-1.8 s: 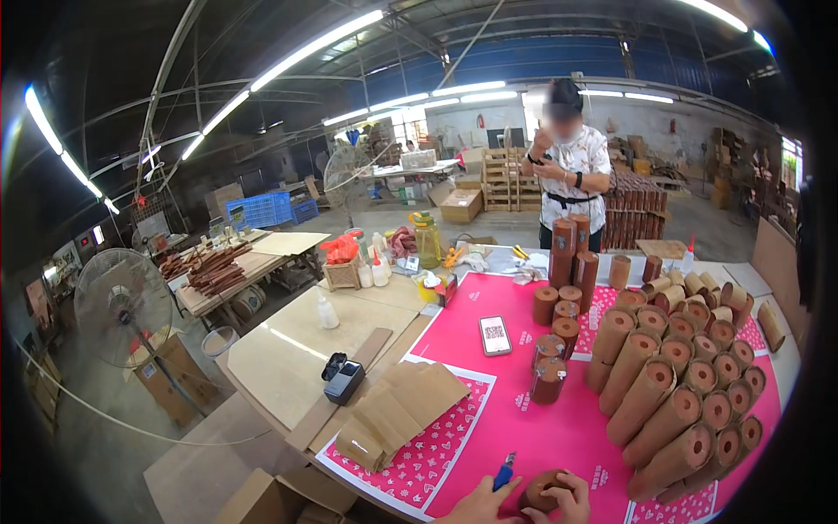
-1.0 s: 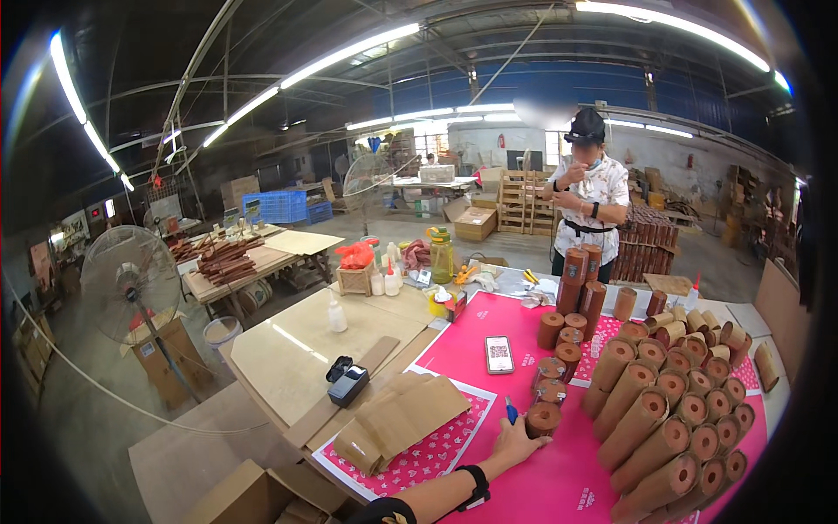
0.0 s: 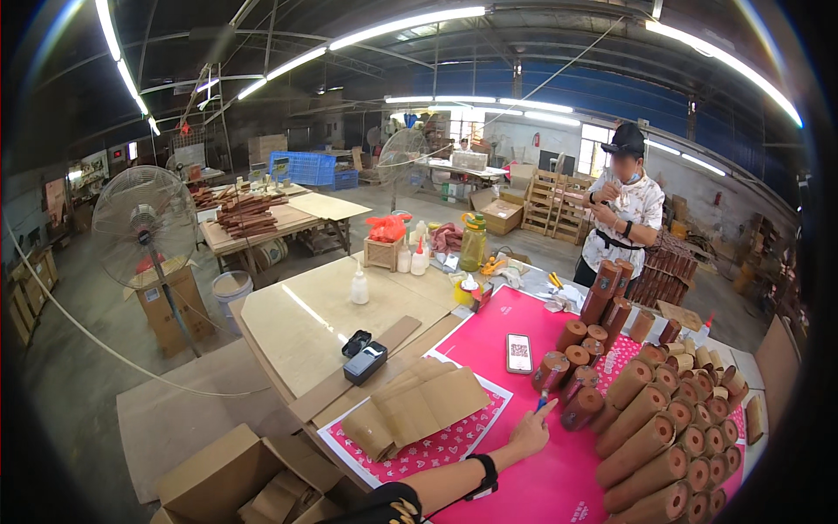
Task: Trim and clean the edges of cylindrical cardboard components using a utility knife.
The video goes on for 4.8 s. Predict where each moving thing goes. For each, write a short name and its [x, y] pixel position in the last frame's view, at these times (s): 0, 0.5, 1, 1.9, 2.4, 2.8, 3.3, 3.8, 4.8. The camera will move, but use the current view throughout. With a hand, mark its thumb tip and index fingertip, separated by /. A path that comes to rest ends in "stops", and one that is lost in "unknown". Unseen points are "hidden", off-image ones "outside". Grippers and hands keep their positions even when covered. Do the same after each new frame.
blue utility knife: [541, 403] [520, 505] outside outside outside outside outside outside outside
brown cylinder with centre hole: [670, 503] [670, 503] [671, 500] [501, 520] [522, 507] outside outside outside outside
tan cardboard wrapper: [655, 508] [655, 508] [652, 512] [489, 522] [516, 514] outside outside stops
left hand: [542, 422]/[547, 400] [530, 508]/[532, 501] outside/[665, 478] [493, 518]/[487, 495] outside/[497, 476] outside/[485, 506] [497, 520]/[506, 511] [510, 518]/[509, 513] [511, 517]/[510, 514]
right hand: [624, 523]/[655, 523] outside/[629, 522] outside outside outside outside/[543, 523] outside outside outside

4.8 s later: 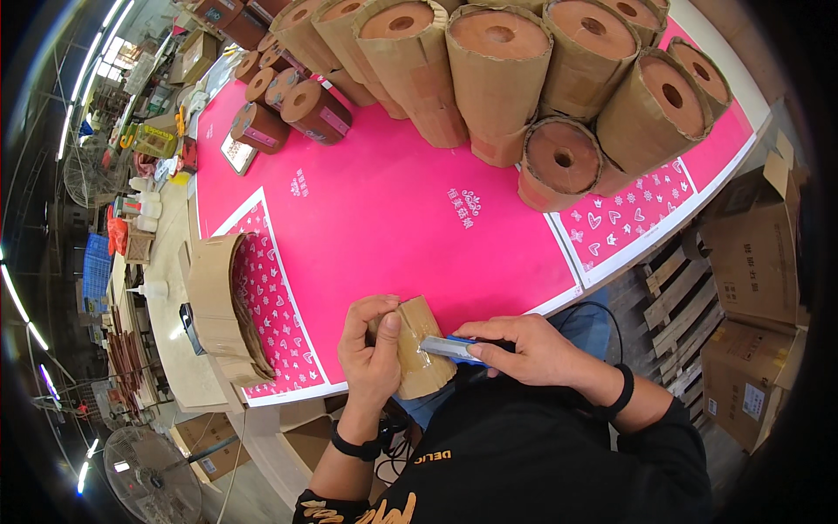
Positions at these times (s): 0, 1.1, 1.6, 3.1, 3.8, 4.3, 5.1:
blue utility knife: [458, 350] [457, 350] [494, 280] [551, 324] [486, 327] [494, 313] [420, 375]
brown cylinder with centre hole: [414, 348] [417, 348] [431, 281] [477, 306] [394, 334] [412, 310] [414, 306]
tan cardboard wrapper: [415, 350] [375, 385] [177, 290] [203, 317] stops
left hand: [394, 314]/[392, 306] [372, 374]/[335, 330] [218, 349]/[205, 318] [493, 335]/[433, 262] [346, 317]/[404, 291] [370, 313]/[401, 281] [447, 413]/[415, 343]
right hand: [475, 349]/[456, 331] [449, 382]/[442, 330] [479, 303]/[482, 256] [521, 341]/[531, 288] [442, 355]/[445, 291] [447, 330]/[450, 275] [422, 404]/[421, 353]

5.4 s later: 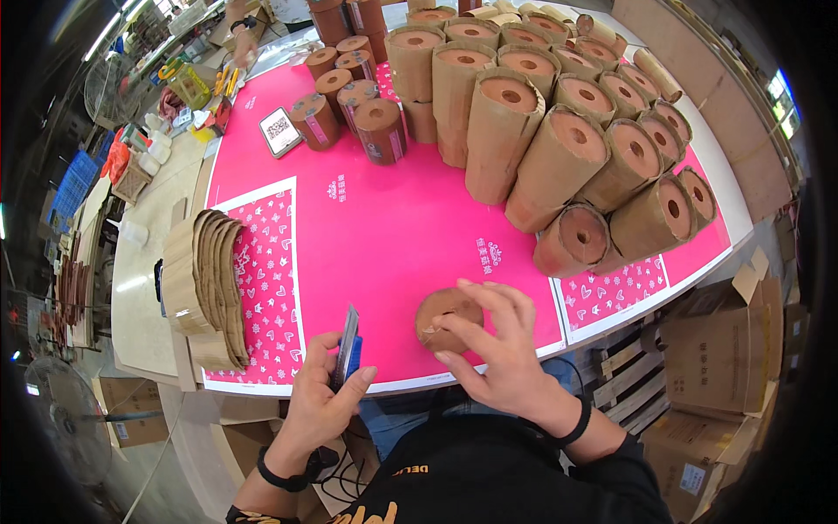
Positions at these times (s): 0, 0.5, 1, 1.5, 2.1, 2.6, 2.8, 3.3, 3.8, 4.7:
blue utility knife: [348, 351] [374, 361] [390, 339] [374, 350] [391, 315] [403, 300] [401, 298] [409, 324] [398, 347] [409, 347]
brown cylinder with centre hole: [449, 322] [446, 323] [446, 322] [448, 323] [456, 316] [457, 320] [454, 318] [456, 324] [444, 345] [442, 345]
left hand: [373, 369]/[353, 341] [372, 361]/[378, 361] [393, 337]/[378, 349] [378, 357]/[374, 328] [430, 368]/[422, 293] [454, 357]/[433, 291] [451, 356]/[432, 290] [443, 368]/[424, 291] [405, 353]/[385, 353] [412, 353]/[392, 353]
right hand: [450, 345]/[455, 315] [467, 421]/[464, 416] [443, 363]/[431, 327] [436, 363]/[434, 337] [442, 354]/[443, 345] [508, 303]/[518, 283] [456, 339]/[447, 314] [476, 322]/[492, 276] [426, 379]/[465, 302] [435, 376]/[460, 304]

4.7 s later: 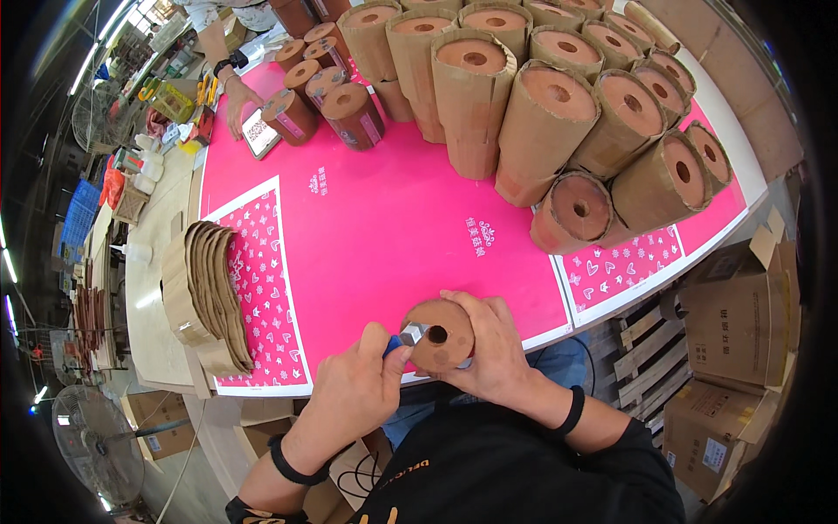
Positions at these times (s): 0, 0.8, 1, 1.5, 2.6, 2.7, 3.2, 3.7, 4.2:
blue utility knife: [398, 342] [397, 344] [387, 340] [405, 339] [385, 346] [368, 332] [372, 315] [376, 312] [379, 308]
brown cylinder with centre hole: [437, 335] [441, 337] [438, 336] [439, 332] [434, 335] [433, 330] [424, 320] stops
left hand: [401, 349]/[381, 349] [400, 350]/[383, 348] [391, 349]/[375, 348] [407, 348]/[388, 346] [395, 357]/[380, 349] [378, 340]/[362, 330] [382, 314]/[360, 316] [384, 310]/[361, 315] [391, 307]/[363, 311]
right hand: [433, 367]/[450, 293] [433, 376]/[445, 291] [435, 376]/[442, 293] [437, 378]/[437, 289] [440, 373]/[443, 293] [439, 372]/[442, 291] [430, 363]/[437, 277] [420, 358]/[432, 273] [425, 359]/[430, 275]

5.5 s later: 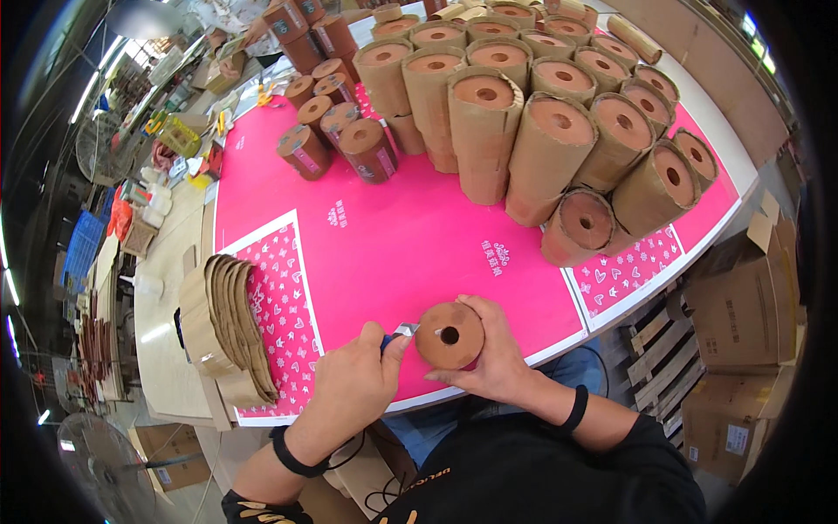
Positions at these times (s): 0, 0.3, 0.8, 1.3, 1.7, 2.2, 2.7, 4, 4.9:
blue utility knife: [394, 338] [404, 340] [420, 339] [416, 342] [431, 340] [424, 335] [423, 343] [420, 332] hidden
left hand: [402, 340]/[377, 350] [412, 342]/[387, 357] [425, 346]/[401, 358] [427, 344]/[401, 356] [433, 350]/[410, 359] [424, 338]/[402, 348] [419, 342]/[391, 344] [419, 329]/[392, 332] [420, 367]/[390, 333]
right hand: [431, 377]/[462, 298] [438, 376]/[460, 302] [444, 374]/[461, 301] [444, 374]/[463, 300] [445, 373]/[462, 300] [444, 375]/[459, 302] [447, 377]/[453, 303] [449, 380]/[448, 303] [423, 363]/[404, 340]

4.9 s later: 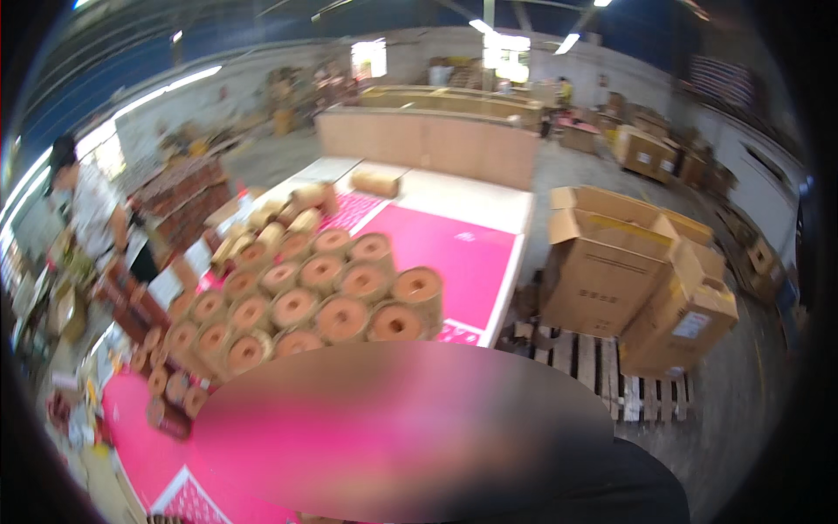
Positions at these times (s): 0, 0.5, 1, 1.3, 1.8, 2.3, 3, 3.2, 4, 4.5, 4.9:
blue utility knife: hidden hidden hidden outside [315, 522] [315, 512] outside outside stops
brown cylinder with centre hole: hidden hidden hidden [328, 502] [334, 502] [341, 488] [354, 516] stops
left hand: outside/[309, 523] [352, 517]/[294, 509] [371, 508]/[324, 505] [356, 516]/[306, 512] [358, 520]/[311, 506] [355, 512]/[307, 498] outside outside outside stops
right hand: outside/[312, 522] [324, 507]/[312, 499] [462, 495]/[448, 499] [372, 500]/[367, 494] [336, 503]/[321, 497] [363, 516]/[322, 469] outside/[332, 493] outside/[333, 495] outside/[332, 495] stops

